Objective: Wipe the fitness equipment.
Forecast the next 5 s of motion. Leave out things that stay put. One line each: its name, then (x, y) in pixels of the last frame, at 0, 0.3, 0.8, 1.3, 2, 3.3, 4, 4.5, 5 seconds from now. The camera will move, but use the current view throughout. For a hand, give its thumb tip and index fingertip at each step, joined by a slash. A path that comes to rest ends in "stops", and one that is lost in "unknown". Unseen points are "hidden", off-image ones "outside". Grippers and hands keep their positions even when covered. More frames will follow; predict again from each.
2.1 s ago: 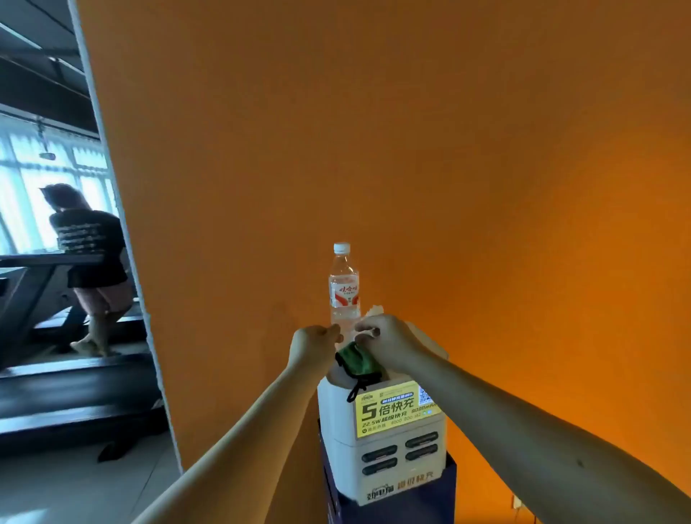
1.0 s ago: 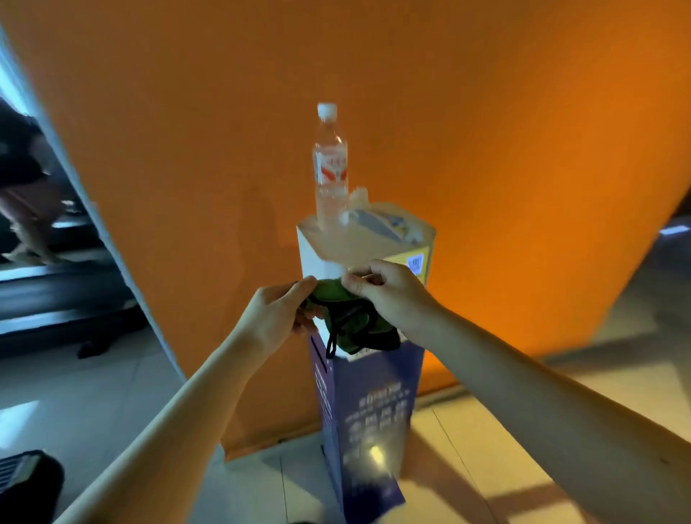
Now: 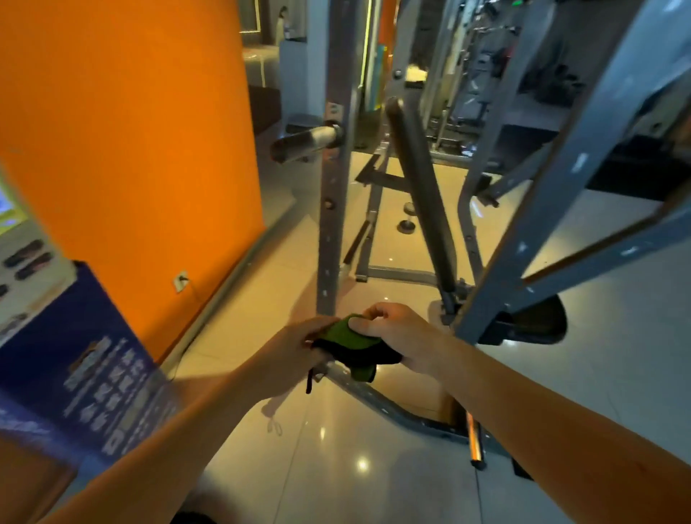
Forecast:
green towel with black trim: (352, 345) (486, 368) (539, 346) (518, 247) outside outside outside outside outside
left hand: (336, 349)/(351, 330) (465, 330)/(467, 343) (537, 328)/(519, 303) (505, 233)/(508, 232) outside outside outside outside outside
right hand: (348, 322)/(353, 323) (504, 354)/(491, 347) (561, 320)/(555, 309) (536, 241)/(535, 238) outside outside outside outside outside

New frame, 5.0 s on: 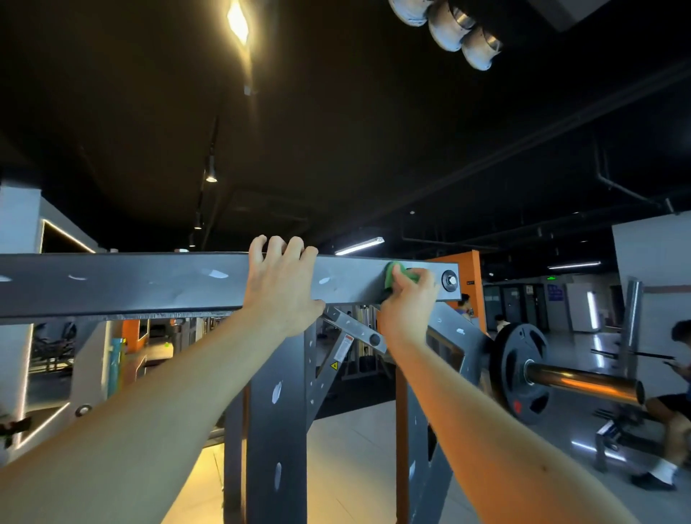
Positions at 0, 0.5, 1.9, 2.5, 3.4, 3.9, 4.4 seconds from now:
green towel with black trim: (397, 278) (336, 288) (337, 275) (308, 265) (315, 277) (285, 266) (279, 270)
left hand: (327, 292)/(314, 246) (311, 293)/(293, 234) (251, 294)/(230, 245) (217, 294)/(198, 243) (182, 290)/(168, 243) (165, 297)/(165, 244) (165, 297)/(165, 245)
right hand: (405, 299)/(393, 278) (333, 298)/(336, 280) (339, 282)/(330, 265) (315, 287)/(302, 279) (320, 281)/(319, 278) (290, 278)/(283, 260) (295, 290)/(276, 273)

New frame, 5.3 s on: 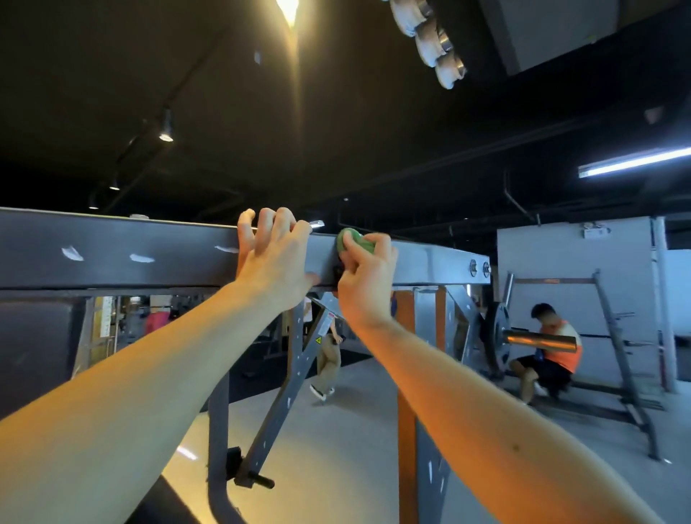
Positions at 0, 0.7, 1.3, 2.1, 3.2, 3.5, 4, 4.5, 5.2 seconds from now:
green towel with black trim: (352, 244) (390, 250) (340, 246) (348, 242) (299, 238) (184, 248) (151, 230) (107, 226) (174, 241)
left hand: (318, 267)/(307, 224) (303, 270)/(297, 222) (267, 263)/(256, 214) (238, 263)/(227, 214) (169, 259)/(151, 206) (148, 259)/(132, 205) (114, 261)/(96, 198) (73, 255)/(45, 186) (23, 269)/outside
right hand: (350, 255)/(341, 235) (396, 259)/(387, 253) (349, 265)/(337, 250) (350, 248)/(347, 234) (303, 247)/(298, 231) (192, 251)/(186, 243) (159, 234)/(150, 215) (112, 237)/(99, 211) (172, 246)/(174, 224)

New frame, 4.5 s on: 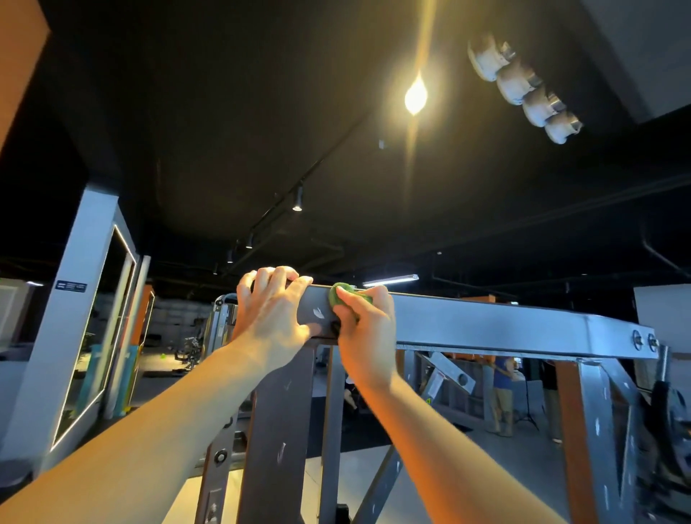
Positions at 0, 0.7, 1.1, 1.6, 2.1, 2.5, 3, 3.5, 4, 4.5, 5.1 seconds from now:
green towel with black trim: (343, 297) (381, 309) (355, 302) (337, 292) (295, 278) (285, 277) (276, 440) outside outside hidden outside
left hand: (321, 316)/(309, 269) (293, 325)/(284, 276) (282, 323)/(272, 272) (264, 326)/(259, 306) (258, 361)/(260, 345) (259, 370)/(262, 355) (231, 463)/(249, 422) outside outside unknown
right hand: (345, 305)/(340, 287) (379, 312)/(381, 296) (355, 308)/(352, 290) (339, 297)/(339, 282) (301, 285)/(296, 274) (292, 280)/(285, 272) (271, 440)/(268, 421) outside outside unknown

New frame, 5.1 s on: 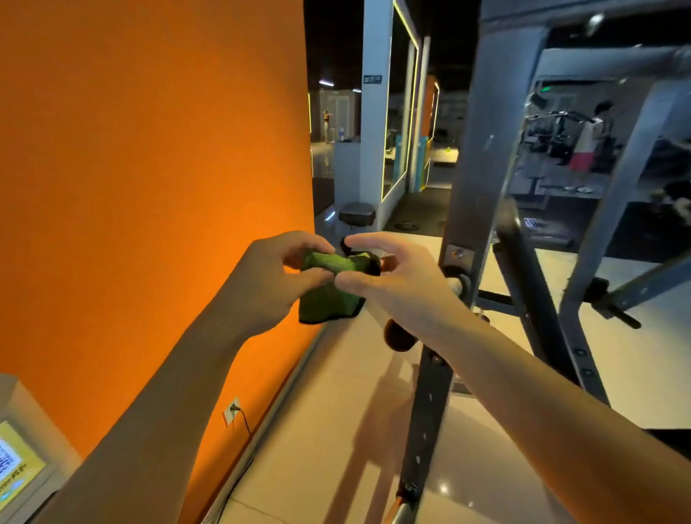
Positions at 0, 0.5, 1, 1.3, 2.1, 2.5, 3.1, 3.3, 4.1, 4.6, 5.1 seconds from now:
green towel with black trim: (334, 285) (454, 179) (501, 81) (490, 87) (469, 163) (465, 124) (490, 112) (484, 134) (484, 139) (476, 178) (476, 150)
left hand: (329, 274)/(337, 255) (445, 149)/(447, 128) (447, 134)/(455, 127) (450, 150)/(457, 143) (446, 151)/(456, 147) (474, 111)/(464, 98) (498, 120)/(485, 105) (483, 136)/(483, 132) (483, 143)/(488, 134) (471, 182)/(485, 178) (477, 156)/(483, 149)
right hand: (335, 270)/(342, 241) (466, 161)/(480, 159) (511, 79)/(487, 66) (508, 87)/(479, 78) (476, 161)/(460, 150) (497, 116)/(479, 94) (503, 144)/(515, 109) (500, 148)/(520, 106) (493, 175)/(503, 158) stops

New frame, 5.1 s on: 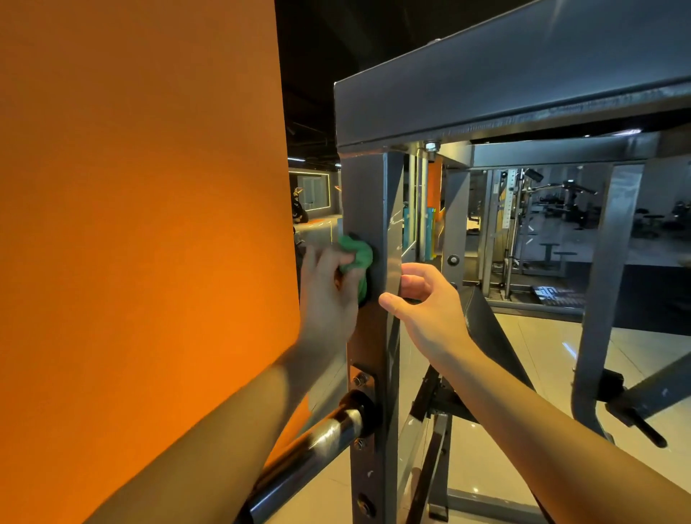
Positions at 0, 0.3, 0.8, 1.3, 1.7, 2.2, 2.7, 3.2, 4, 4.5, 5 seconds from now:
green towel with black trim: (356, 266) (357, 273) (357, 348) (375, 303) (434, 257) (394, 262) (401, 272) (395, 298) (397, 277) (400, 310) (399, 305)
left hand: (361, 271)/(361, 265) (357, 271)/(357, 265) (355, 351)/(360, 339) (369, 290)/(367, 280) (355, 266)/(350, 248) (365, 268)/(345, 242) (364, 268)/(342, 242) (360, 281)/(342, 245) (365, 348)/(353, 328) (361, 351)/(350, 325) (370, 356)/(352, 325)
right hand: (380, 291)/(395, 267) (379, 292)/(395, 267) (377, 292)/(394, 266) (381, 298)/(384, 275) (449, 234)/(453, 234) (391, 274)/(395, 248) (402, 270)/(403, 252) (386, 306)/(391, 294) (391, 265)/(395, 260) (399, 290)/(401, 290) (404, 289)/(404, 284)

